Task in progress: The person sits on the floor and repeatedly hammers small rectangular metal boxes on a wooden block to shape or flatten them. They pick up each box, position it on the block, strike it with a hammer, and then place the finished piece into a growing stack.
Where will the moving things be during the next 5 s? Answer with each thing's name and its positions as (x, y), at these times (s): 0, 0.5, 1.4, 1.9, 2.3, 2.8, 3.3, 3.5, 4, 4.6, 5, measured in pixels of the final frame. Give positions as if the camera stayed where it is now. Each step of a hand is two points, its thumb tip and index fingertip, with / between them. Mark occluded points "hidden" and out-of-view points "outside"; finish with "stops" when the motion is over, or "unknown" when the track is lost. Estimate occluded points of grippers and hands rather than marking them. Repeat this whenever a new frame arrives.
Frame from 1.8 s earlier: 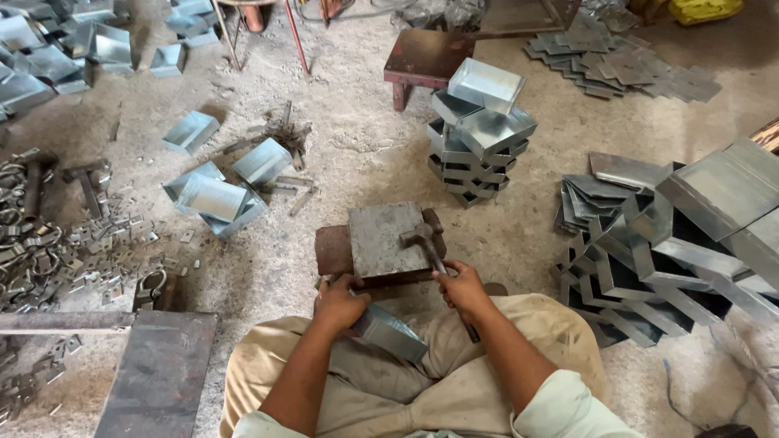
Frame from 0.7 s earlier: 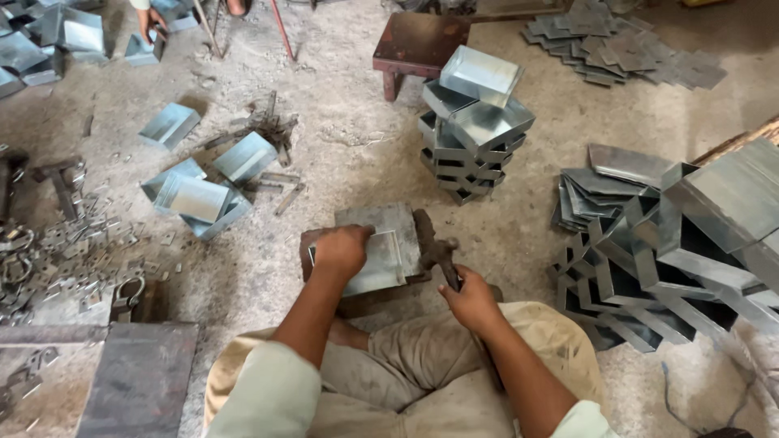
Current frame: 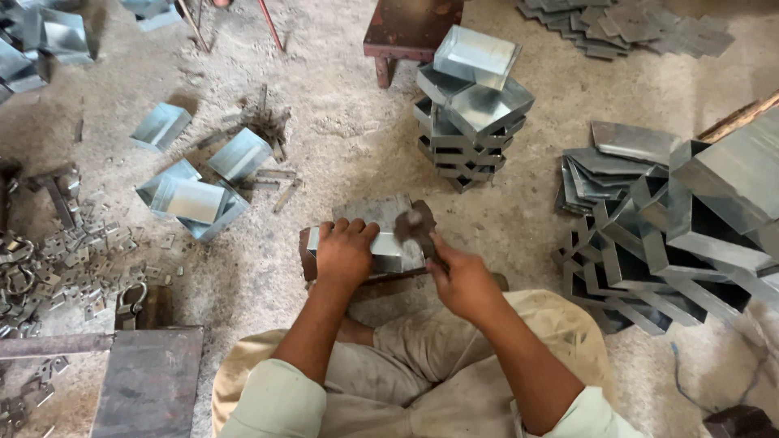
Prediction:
ball-peen hammer: (428, 248) (429, 242) (447, 244) (458, 236) (548, 253) (637, 233) (419, 246) (425, 245) (440, 241) (426, 256) (450, 234)
small rectangular metal box: (362, 251) (360, 249) (371, 248) (373, 231) (373, 229) (341, 273) (339, 283) (341, 278) (356, 255) (358, 253) (340, 276)
left hand: (365, 242)/(371, 235) (362, 244)/(369, 233) (388, 269)/(356, 219) (391, 269)/(337, 206) (390, 268)/(339, 204) (347, 256)/(345, 256) (349, 264)/(348, 266) (345, 264)/(351, 272) (364, 290)/(341, 225) (366, 289)/(341, 225) (344, 260)/(350, 271)
right hand: (438, 253)/(444, 232) (429, 256)/(432, 225) (444, 263)/(447, 250) (456, 254)/(462, 237) (526, 263)/(531, 265) (615, 251)/(613, 243) (414, 260)/(420, 234) (415, 260)/(424, 231) (434, 256)/(446, 233) (422, 267)/(429, 247) (439, 250)/(445, 226)

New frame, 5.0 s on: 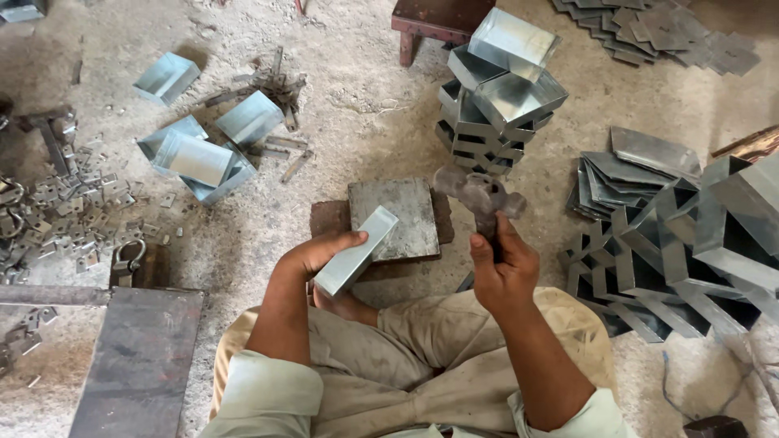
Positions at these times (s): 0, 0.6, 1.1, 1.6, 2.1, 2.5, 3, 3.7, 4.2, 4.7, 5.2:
ball-peen hammer: (484, 221) (430, 230) (467, 222) (446, 244) (455, 236) (468, 261) (469, 258) (471, 242) (655, 256) (479, 201) (504, 197)
small rectangular metal box: (355, 252) (358, 255) (373, 214) (371, 211) (381, 208) (372, 230) (365, 263) (365, 225) (375, 227) (375, 225) (402, 211)
left hand: (363, 236)/(364, 249) (368, 242)/(364, 251) (393, 255)/(338, 182) (395, 253)/(339, 187) (394, 253)/(347, 182) (382, 270)/(351, 209) (368, 245)/(360, 211) (368, 217)/(375, 202) (379, 221)/(385, 216) (378, 216)/(385, 210) (376, 218)/(370, 197)
right hand: (471, 237)/(479, 213) (425, 240)/(433, 218) (464, 237)/(473, 216) (452, 261)/(458, 238) (451, 251)/(458, 228) (462, 238)/(466, 249) (462, 238)/(463, 239) (455, 240)/(458, 231) (601, 267)/(601, 257) (467, 225)/(482, 192) (496, 217)/(510, 187)

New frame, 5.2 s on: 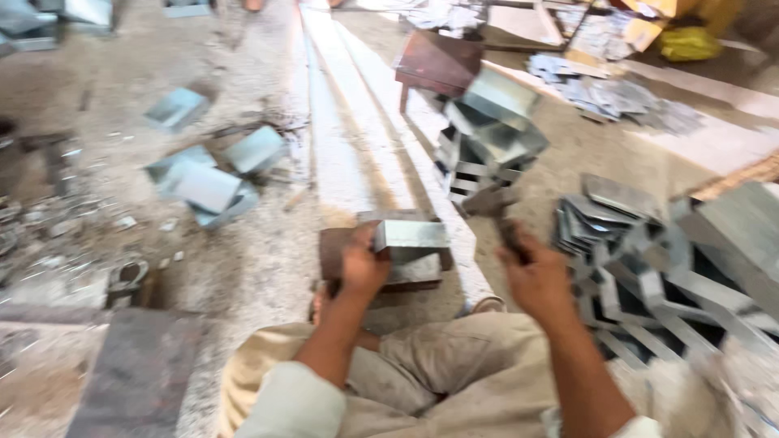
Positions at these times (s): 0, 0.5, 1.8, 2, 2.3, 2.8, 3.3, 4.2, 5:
ball-peen hammer: (505, 229) (426, 217) (454, 258) (464, 250) (449, 257) (447, 266) (459, 268) (531, 233) (462, 249)
small rectangular metal box: (409, 241) (413, 249) (377, 257) (378, 256) (377, 255) (384, 271) (399, 254) (396, 231) (400, 229)
left hand: (384, 246)/(381, 226) (396, 250)/(388, 246) (379, 247)/(387, 243) (377, 251)/(385, 245) (375, 252)/(384, 244) (390, 263)/(376, 231) (407, 294)/(381, 222) (412, 271)/(364, 213) (414, 271)/(368, 208)
right hand: (499, 246)/(510, 220) (428, 241)/(426, 219) (452, 274)/(460, 247) (459, 265)/(470, 239) (446, 273)/(453, 246) (447, 279)/(452, 260) (454, 281)/(456, 261) (512, 269)/(530, 237) (459, 272)/(466, 244)

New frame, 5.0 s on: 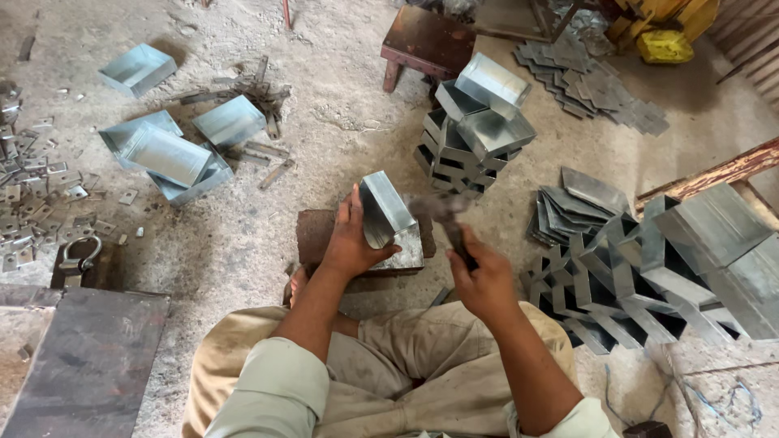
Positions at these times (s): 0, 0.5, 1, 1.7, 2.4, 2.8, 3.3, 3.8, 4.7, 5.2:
ball-peen hammer: (453, 231) (547, 224) (422, 225) (441, 234) (429, 262) (455, 241) (434, 238) (471, 231) (441, 234) (442, 260)
small rectangular metal box: (386, 209) (331, 256) (326, 260) (346, 261) (353, 240) (340, 266) (343, 264) (353, 221) (363, 218) (352, 236)
left hand: (398, 253)/(353, 186) (349, 238)/(343, 253) (348, 241)/(344, 250) (370, 259)/(341, 217) (367, 271)/(351, 209) (363, 254)/(335, 223) (361, 249)/(339, 240) (377, 257)/(329, 182) (380, 255)/(338, 190) (365, 249)/(329, 199)
right hand: (449, 254)/(457, 226) (515, 242)/(529, 229) (418, 243)/(424, 215) (438, 249)/(448, 223) (427, 273)/(432, 248) (450, 260)/(461, 236) (430, 253)/(442, 232) (465, 251)/(481, 223) (437, 254)/(448, 227) (436, 270)/(445, 249)

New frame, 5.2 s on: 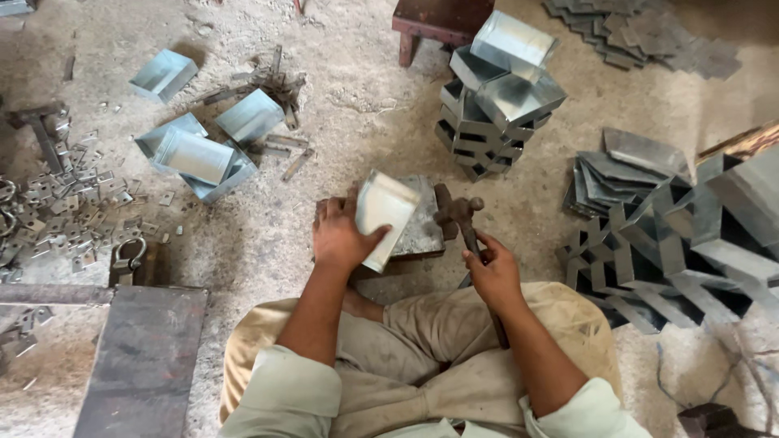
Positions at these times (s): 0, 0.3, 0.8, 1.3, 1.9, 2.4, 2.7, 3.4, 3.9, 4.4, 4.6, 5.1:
ball-peen hammer: (470, 241) (452, 250) (441, 247) (440, 246) (448, 253) (441, 245) (441, 248) (432, 254) (428, 255) (432, 258) stops
small rectangular metal box: (382, 219) (361, 231) (354, 219) (362, 218) (206, 81) stops
left hand: (389, 234)/(349, 186) (338, 224)/(331, 226) (332, 217)/(324, 202) (339, 225)/(327, 205) (231, 161)/(251, 140) (358, 222)/(351, 216) (385, 274)/(375, 271) (424, 296)/(401, 297) (429, 295)/(409, 297) (433, 297)/(420, 300) (436, 299)/(425, 299) (434, 300)/(418, 301)
right hand: (463, 252)/(472, 230) (451, 264)/(457, 242) (443, 267)/(448, 239) (436, 264)/(440, 243) (438, 266)/(443, 245) (434, 259)/(444, 238) (434, 258)/(444, 236) (435, 265)/(442, 239) (435, 260)/(443, 236) (441, 259)/(448, 234) stops

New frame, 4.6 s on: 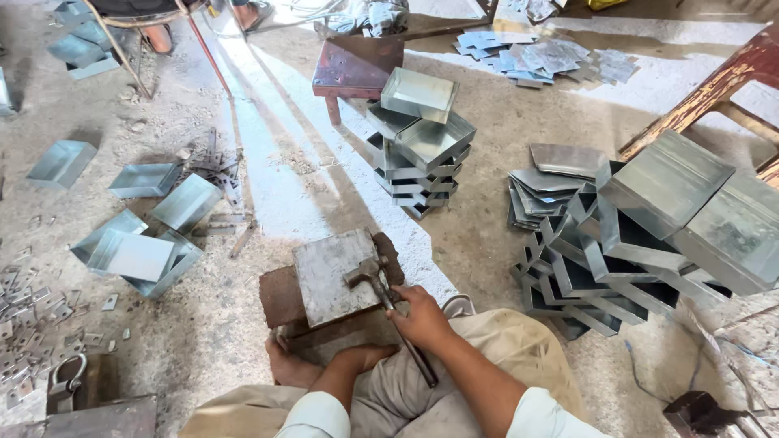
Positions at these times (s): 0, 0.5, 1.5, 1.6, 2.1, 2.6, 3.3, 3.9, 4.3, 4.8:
ball-peen hammer: (389, 304) (387, 309) (406, 318) (406, 318) (406, 318) (396, 302) (492, 220) (420, 246) (390, 272) (404, 280)
small rectangular metal box: (419, 95) (419, 95) (419, 102) (418, 103) (332, 265) (314, 274) (311, 296) stops
left hand: (400, 347)/(393, 348) (398, 349)/(386, 351) (358, 316)/(357, 305) (356, 309)/(355, 300) (285, 274)/(322, 275) (282, 285)/(272, 257) (316, 292)/(319, 277) (314, 293)/(317, 280) (312, 293)/(318, 279) (311, 299)/(316, 278)
right hand: (389, 311)/(392, 284) (386, 306)/(391, 280) (426, 132)/(426, 113) (429, 127)/(427, 117) (387, 243)/(378, 247) (389, 302)/(402, 282) (463, 266)/(491, 229) (416, 287)/(424, 270) (398, 300)/(398, 278) (409, 301)/(408, 279)

